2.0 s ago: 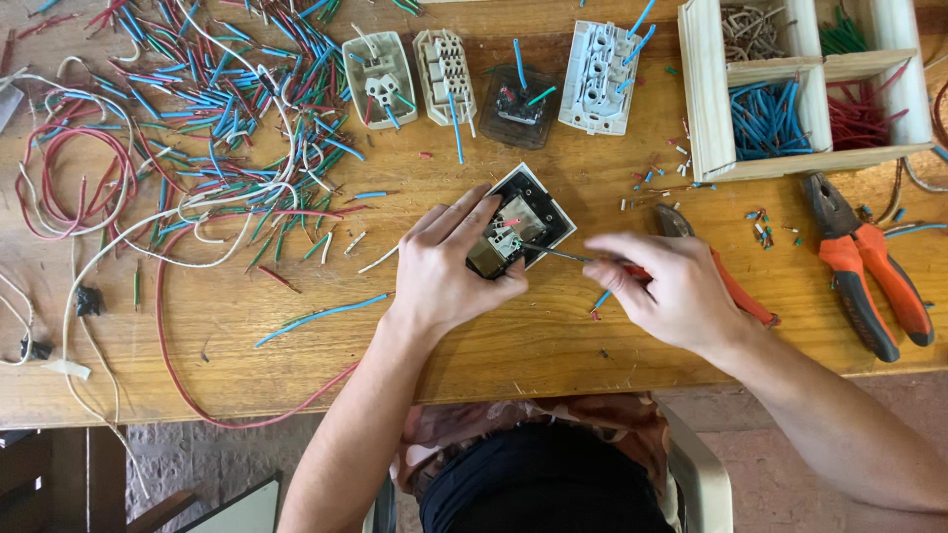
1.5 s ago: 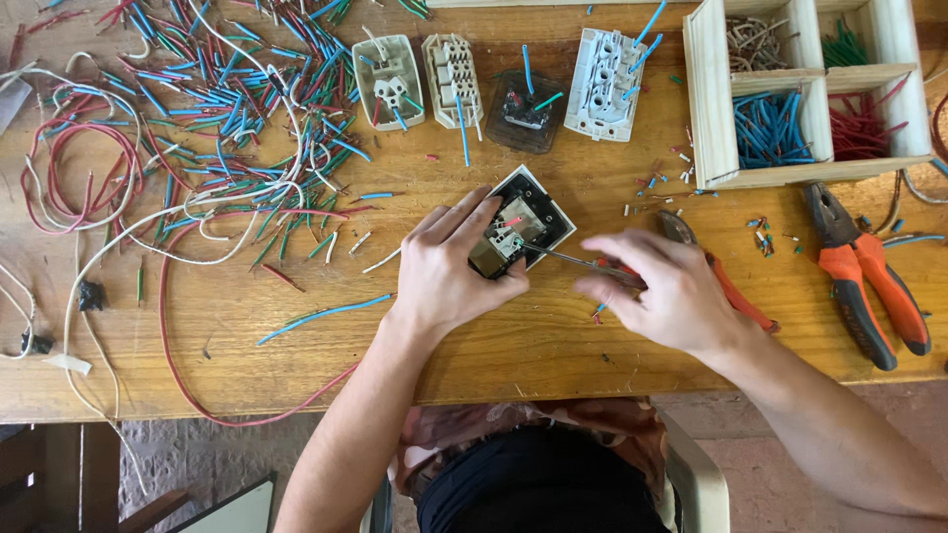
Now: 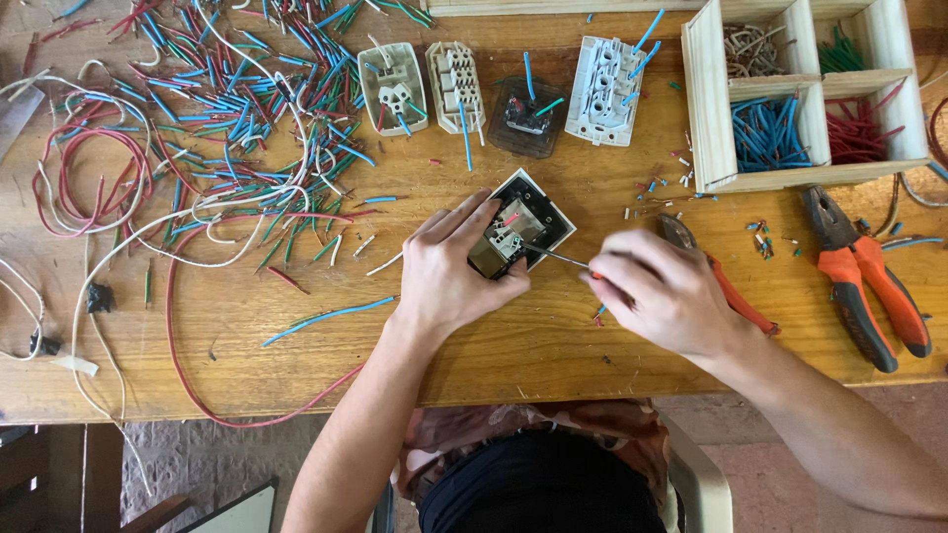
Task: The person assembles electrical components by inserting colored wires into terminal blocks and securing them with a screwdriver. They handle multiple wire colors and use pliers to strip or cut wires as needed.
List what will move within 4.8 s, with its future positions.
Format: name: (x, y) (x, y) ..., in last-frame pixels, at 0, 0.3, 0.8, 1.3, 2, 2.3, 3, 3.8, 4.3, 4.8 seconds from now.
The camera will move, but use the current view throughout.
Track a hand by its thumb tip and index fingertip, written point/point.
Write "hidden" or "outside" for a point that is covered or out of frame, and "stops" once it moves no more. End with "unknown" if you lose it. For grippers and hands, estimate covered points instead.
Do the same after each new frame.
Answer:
black and white electrical socket: (515, 227) (514, 228) (512, 226) (512, 230) (516, 232) (516, 235) (514, 231) (512, 246) stops
orange-handled screwdriver: (595, 272) (599, 265) (595, 267) (592, 275) (583, 275) (582, 276) (608, 220) (619, 214) stops
left hand: (521, 258)/(503, 203) (519, 257)/(500, 202) (518, 256)/(499, 201) (521, 259)/(499, 204) (524, 260)/(502, 210) (523, 263)/(503, 212) (516, 267)/(507, 212) (384, 330)/(382, 321) (343, 318)/(351, 313) (415, 314)/(415, 306)
right hand: (591, 279)/(587, 259) (587, 269)/(585, 251) (578, 273)/(579, 254) (574, 283)/(564, 275) (584, 281)/(568, 272) (569, 287)/(555, 279) (608, 235)/(597, 218) (451, 376)/(447, 365) (423, 310)/(431, 310) (501, 299)/(496, 296)

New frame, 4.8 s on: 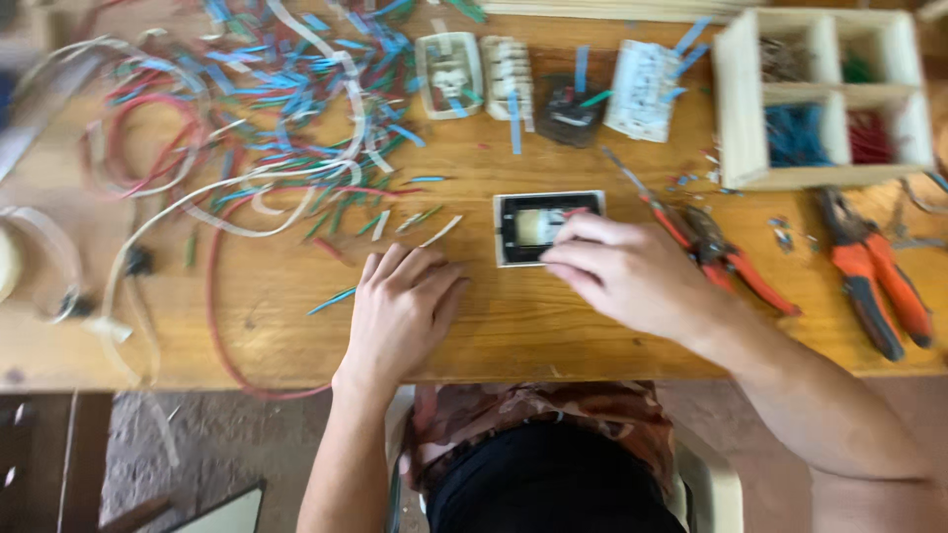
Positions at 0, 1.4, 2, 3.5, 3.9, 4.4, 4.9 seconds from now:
left hand: (462, 280)/(462, 273) (596, 283)/(598, 294) (596, 287)/(598, 298) (598, 296)/(599, 295) (591, 289)/(593, 294) (582, 282)/(593, 287) (581, 278)/(590, 278)
right hand: (550, 265)/(545, 263) (626, 280)/(621, 289) (627, 280)/(624, 300) (611, 288)/(603, 289) (611, 284)/(603, 291) (611, 281)/(603, 284) (615, 281)/(599, 280)

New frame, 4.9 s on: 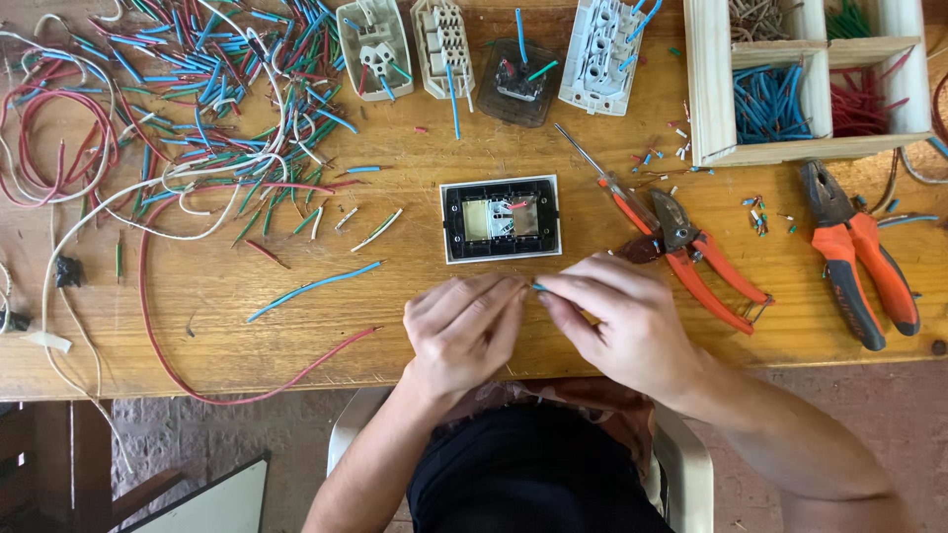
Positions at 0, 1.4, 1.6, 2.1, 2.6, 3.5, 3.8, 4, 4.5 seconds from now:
short blue wire: (539, 287) (531, 244) (530, 244) (532, 243) (531, 242) (531, 241) (541, 256) (538, 270) (523, 276)
left hand: (514, 286)/(524, 286) (514, 248)/(490, 201) (512, 245)/(489, 204) (514, 245)/(494, 208) (517, 252)/(494, 212) (520, 253)/(489, 219) (504, 244)/(472, 217) (501, 250)/(470, 234) (503, 265)/(462, 251)
right hand: (549, 290)/(532, 289) (552, 234)/(541, 235) (552, 232)/(543, 236) (551, 240)/(545, 238) (562, 243)/(546, 242) (563, 223)/(558, 234) (571, 258)/(569, 254) (569, 276)/(564, 268) (554, 282)/(554, 275)

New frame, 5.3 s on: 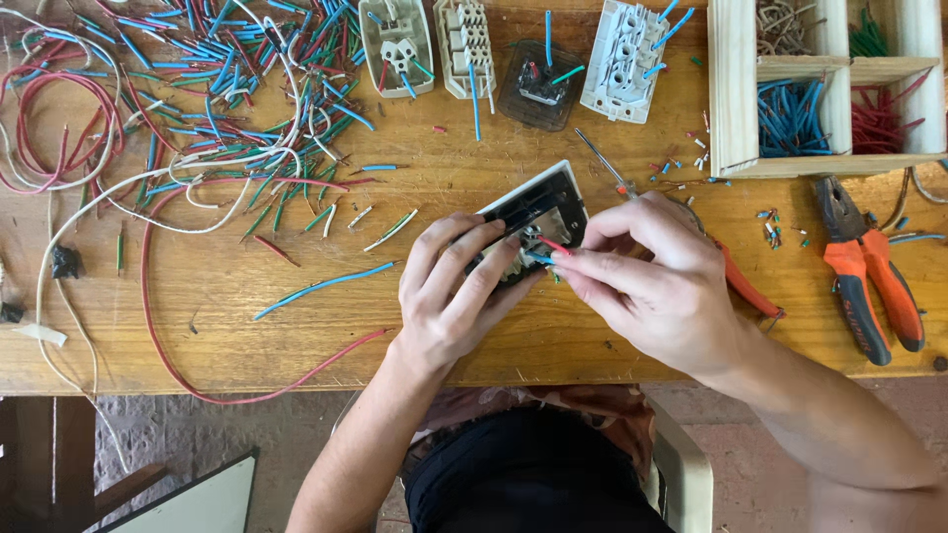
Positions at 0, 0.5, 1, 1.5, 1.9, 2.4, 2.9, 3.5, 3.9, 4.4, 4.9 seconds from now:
black and white electrical socket: (520, 230) (512, 240) (527, 243) (532, 239) (537, 228) (539, 245) (548, 247) (536, 246) (535, 239) (543, 153) (545, 161)
orange-handled screwdriver: (625, 187) (625, 187) (625, 187) (646, 199) (661, 226) (636, 295) (633, 295) (623, 292) (625, 282) (649, 210) (647, 208)
short blue wire: (544, 261) (532, 233) (536, 234) (534, 238) (534, 227) (536, 246) (540, 257) (526, 254) (525, 247) (534, 154) (536, 168)
left hand: (541, 265)/(513, 243) (539, 264)/(513, 238) (542, 269)/(517, 240) (526, 262)/(519, 230) (561, 273)/(526, 216) (553, 282)/(546, 225) (558, 267)/(552, 239) (545, 272)/(540, 237) (546, 266)/(540, 230) (556, 187)/(556, 138) (557, 195)/(558, 147)
right hand: (564, 258)/(555, 250) (535, 226)/(557, 228) (573, 230)/(542, 205) (646, 243)/(650, 210) (651, 230)/(642, 199) (628, 300)/(611, 275) (609, 295)/(609, 268) (594, 294)/(605, 272) (595, 284)/(605, 260) (602, 214)/(617, 176) (600, 215)/(609, 187)

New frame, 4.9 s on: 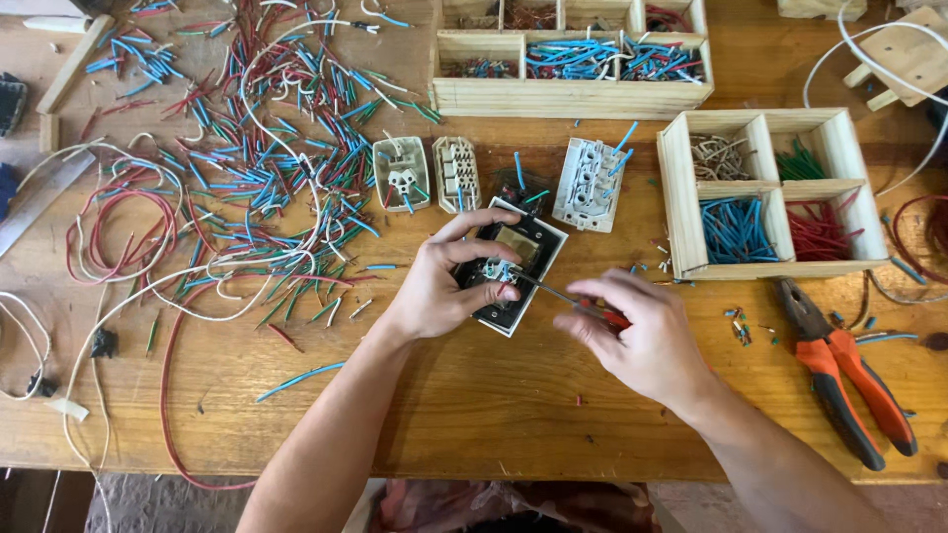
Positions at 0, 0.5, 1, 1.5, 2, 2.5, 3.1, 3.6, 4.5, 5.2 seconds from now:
black and white electrical socket: (510, 266) (508, 263) (508, 263) (508, 268) (506, 262) (510, 270) (511, 272) (509, 271) (513, 282) (516, 285)
orange-handled screwdriver: (590, 308) (584, 300) (583, 296) (583, 305) (585, 290) (574, 301) (574, 303) (574, 296) (571, 313) (573, 311)
short blue wire: (502, 272) (504, 271) (502, 269) (505, 276) (505, 269) (507, 274) (508, 278) (508, 274) (513, 287) (518, 289)
left hand: (521, 295)/(520, 256) (524, 291)/(522, 254) (524, 289)/(522, 252) (524, 295)/(525, 261) (524, 288)/(522, 256) (527, 296)/(527, 260) (527, 297)/(528, 263) (528, 293)/(527, 260) (530, 307)/(531, 278) (537, 309)/(538, 281)
right hand: (558, 313)/(565, 289) (560, 311)/(566, 283) (565, 309)/(565, 281) (574, 311)/(563, 306) (571, 293)/(568, 282) (562, 311)/(551, 298) (560, 315)/(549, 302) (564, 312)/(553, 297) (564, 321)/(552, 324) (566, 317)/(555, 317)

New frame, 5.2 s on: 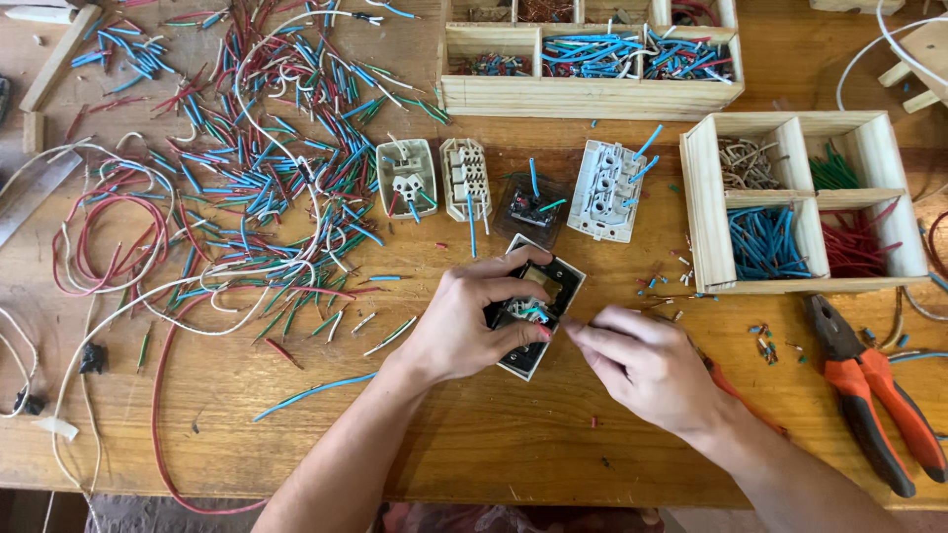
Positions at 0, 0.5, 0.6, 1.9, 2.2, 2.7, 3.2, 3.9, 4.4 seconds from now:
black and white electrical socket: (529, 306) (534, 306) (533, 306) (525, 288) (535, 285) (529, 293) (532, 301) (510, 301) (565, 352)
orange-handled screwdriver: (591, 335) (598, 335) (595, 330) (611, 315) (613, 318) (605, 329) (601, 340) (619, 313) (638, 340)
short blue wire: (532, 311) (537, 317) (537, 314) (514, 285) (525, 292) (528, 302) (529, 310) (493, 278) (578, 343)
left hand: (553, 333)/(553, 302) (554, 337)/(559, 302) (556, 337)/(559, 303) (537, 315)/(536, 268) (548, 319)/(545, 275) (549, 327)/(545, 287) (550, 334)/(549, 294) (516, 300)/(520, 262) (598, 372)/(590, 329)
right hand: (583, 339)/(571, 339) (579, 335)/(567, 343) (584, 336)/(569, 339) (604, 330)/(595, 311) (599, 323)/(591, 323) (592, 337)/(587, 330) (591, 343)/(580, 336) (609, 318)/(605, 302) (595, 355)/(590, 336)

